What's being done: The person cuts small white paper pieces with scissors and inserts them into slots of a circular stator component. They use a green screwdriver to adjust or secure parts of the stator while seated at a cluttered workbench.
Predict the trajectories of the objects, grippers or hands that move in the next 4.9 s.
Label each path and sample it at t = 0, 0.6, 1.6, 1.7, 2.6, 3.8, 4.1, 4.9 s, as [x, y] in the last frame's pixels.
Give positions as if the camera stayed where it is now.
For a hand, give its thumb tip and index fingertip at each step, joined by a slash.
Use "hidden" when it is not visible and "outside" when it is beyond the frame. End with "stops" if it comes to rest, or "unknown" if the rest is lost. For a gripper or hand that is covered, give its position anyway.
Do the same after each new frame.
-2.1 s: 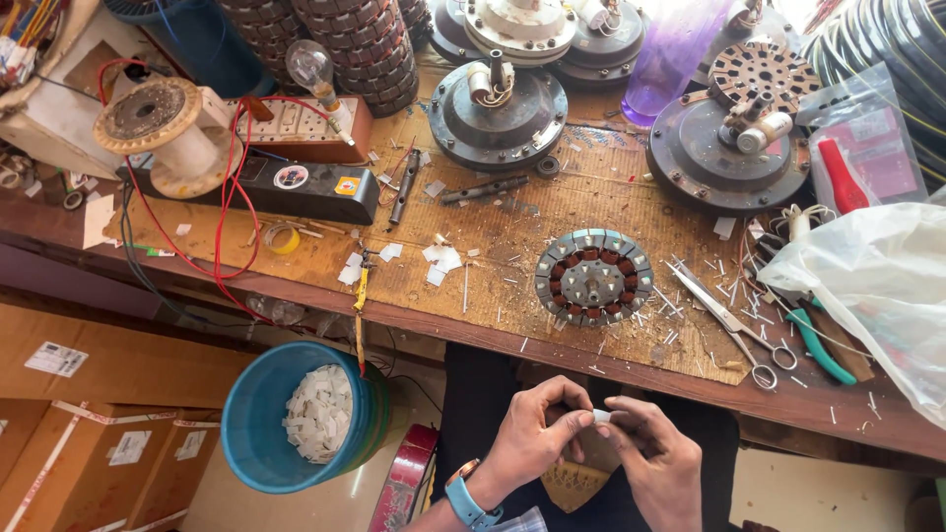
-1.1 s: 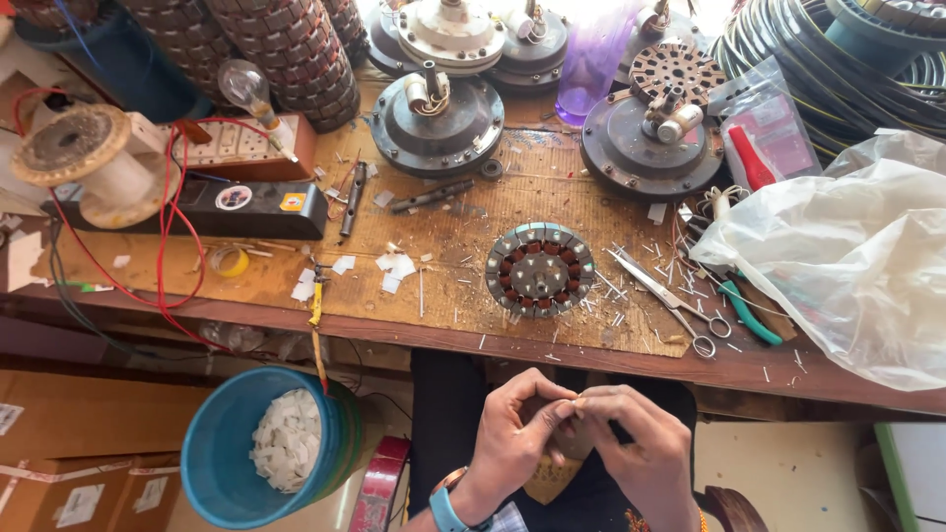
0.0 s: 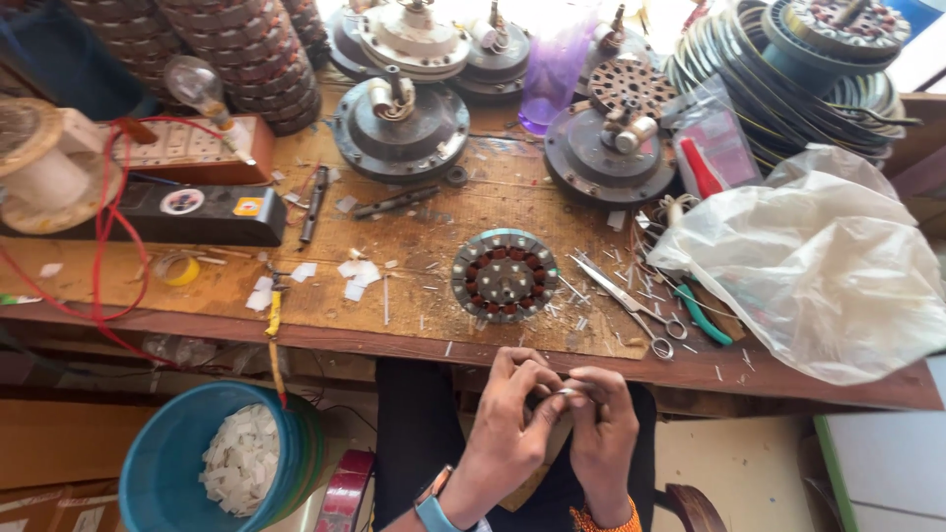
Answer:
small white paper piece: [566, 392] [537, 406] [530, 408] [536, 400] [618, 404] [506, 449] [535, 452] [608, 430]
left hand: [559, 401]/[558, 388] [535, 409]/[532, 407] [528, 411]/[520, 411] [535, 403]/[526, 396] [368, 478]/[397, 419] [496, 464]/[491, 458] [538, 459]/[528, 441] [513, 294]/[501, 257]
right hand: [573, 389]/[577, 375] [542, 410]/[547, 402] [535, 406]/[534, 399] [538, 397]/[539, 391] [631, 408]/[623, 407] [510, 451]/[514, 450] [542, 442]/[540, 441] [613, 433]/[617, 430]

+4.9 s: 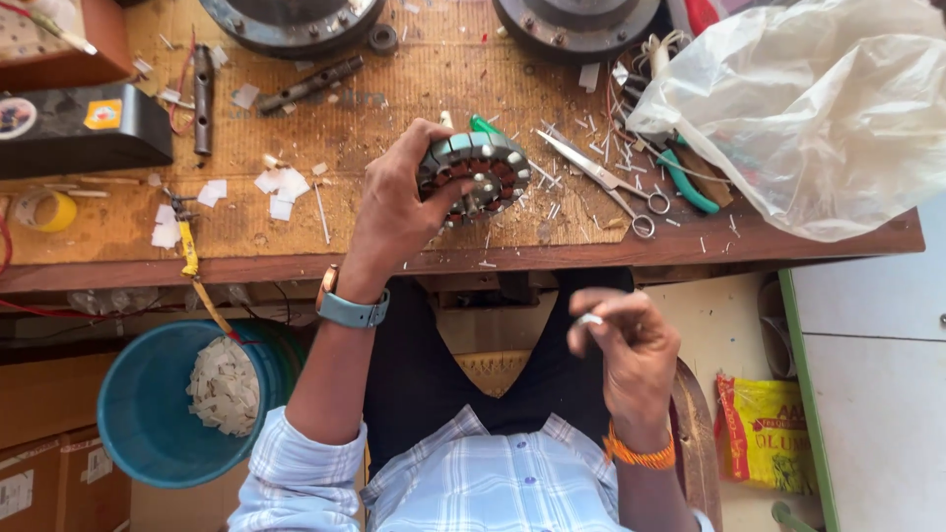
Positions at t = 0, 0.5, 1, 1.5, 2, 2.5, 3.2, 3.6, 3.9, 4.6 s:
circular stator with copper windings and shaft: [473, 173] [485, 188] [495, 184] [485, 184] [486, 185] [504, 191] [508, 189] [501, 184] [490, 202] [475, 225]
small white paper piece: [588, 319] [518, 187] [519, 191] [501, 195] [501, 189] [513, 202] [515, 197] [500, 207] [488, 215] [484, 237]
left hand: [474, 186]/[453, 143] [491, 203]/[500, 162] [497, 199]/[500, 168] [501, 204]/[499, 166] [487, 201]/[493, 174] [501, 212]/[502, 183] [505, 211]/[484, 204] [493, 210]/[478, 192] [477, 228]/[490, 182] [488, 244]/[455, 205]
right hand: [593, 322]/[598, 318] [528, 191]/[537, 180] [533, 189]/[533, 182] [520, 198]/[511, 183] [512, 194]/[515, 185] [531, 208]/[523, 200] [538, 208]/[527, 197] [506, 221]/[500, 203] [494, 224]/[511, 182] [491, 245]/[487, 182]

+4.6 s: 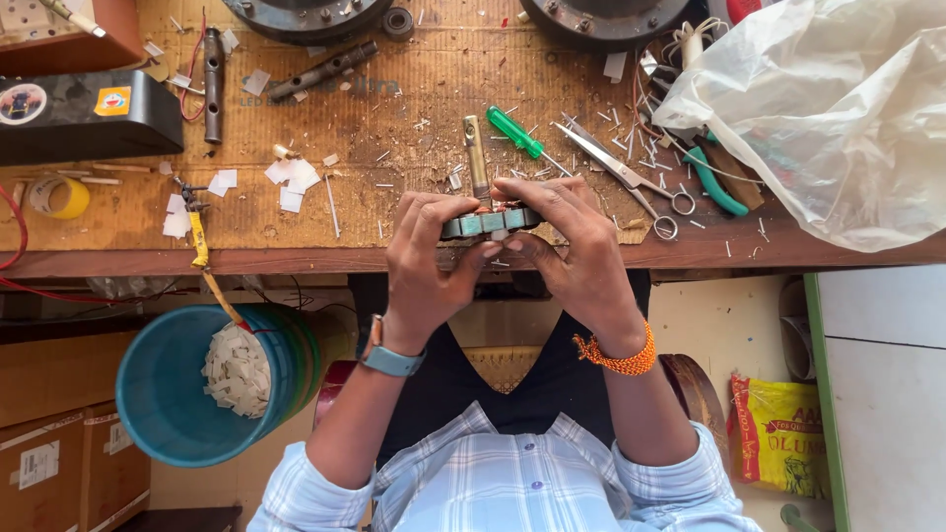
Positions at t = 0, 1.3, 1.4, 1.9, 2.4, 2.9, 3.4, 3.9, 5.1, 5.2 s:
circular stator with copper windings and shaft: [489, 223] [499, 254] [499, 254] [499, 258] [500, 253] [518, 241] [554, 204] [558, 183] [550, 186] [537, 199]
left hand: [502, 242]/[469, 201] [507, 280]/[488, 244] [508, 279]/[488, 246] [509, 285]/[488, 255] [521, 280]/[495, 254] [524, 268]/[498, 236] [560, 226]/[524, 196] [564, 214]/[526, 182] [541, 221]/[527, 182] [529, 227]/[518, 195]
right hand: [505, 243]/[504, 178] [525, 280]/[525, 224] [522, 276]/[523, 231] [525, 281]/[522, 246] [523, 271]/[525, 238] [533, 257]/[548, 198] [558, 208]/[571, 165] [564, 186]/[579, 150] [562, 186]/[565, 148] [551, 202]/[553, 155]

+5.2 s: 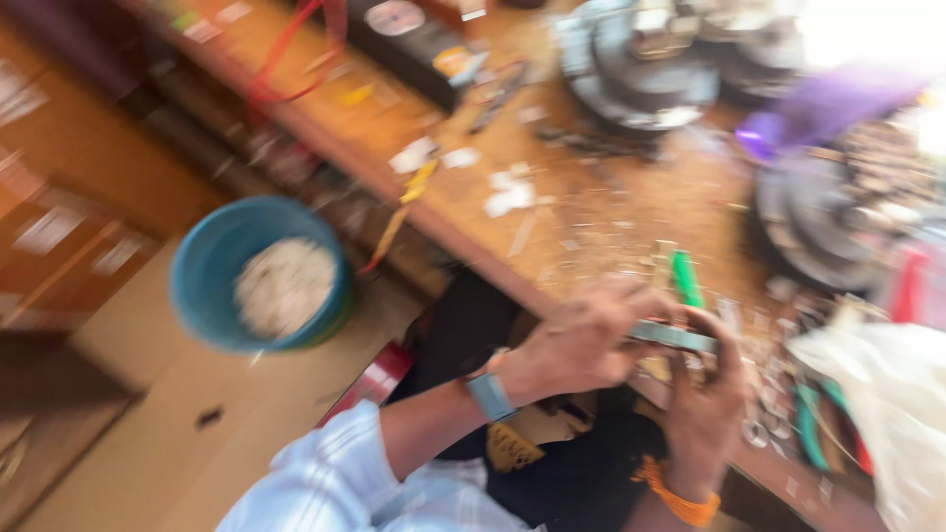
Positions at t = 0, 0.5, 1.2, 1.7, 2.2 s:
circular stator with copper windings and shaft: [668, 337] [649, 322] [626, 322] [625, 353] [622, 359]
left hand: [657, 354]/[670, 326] [644, 337]/[660, 304] [626, 348]/[638, 294] [640, 397]/[663, 361] [631, 408]/[664, 383]
right hand: [666, 346]/[695, 313] [646, 336]/[677, 302] [632, 346]/[617, 339] [626, 392]/[617, 381] [632, 407]/[615, 384]

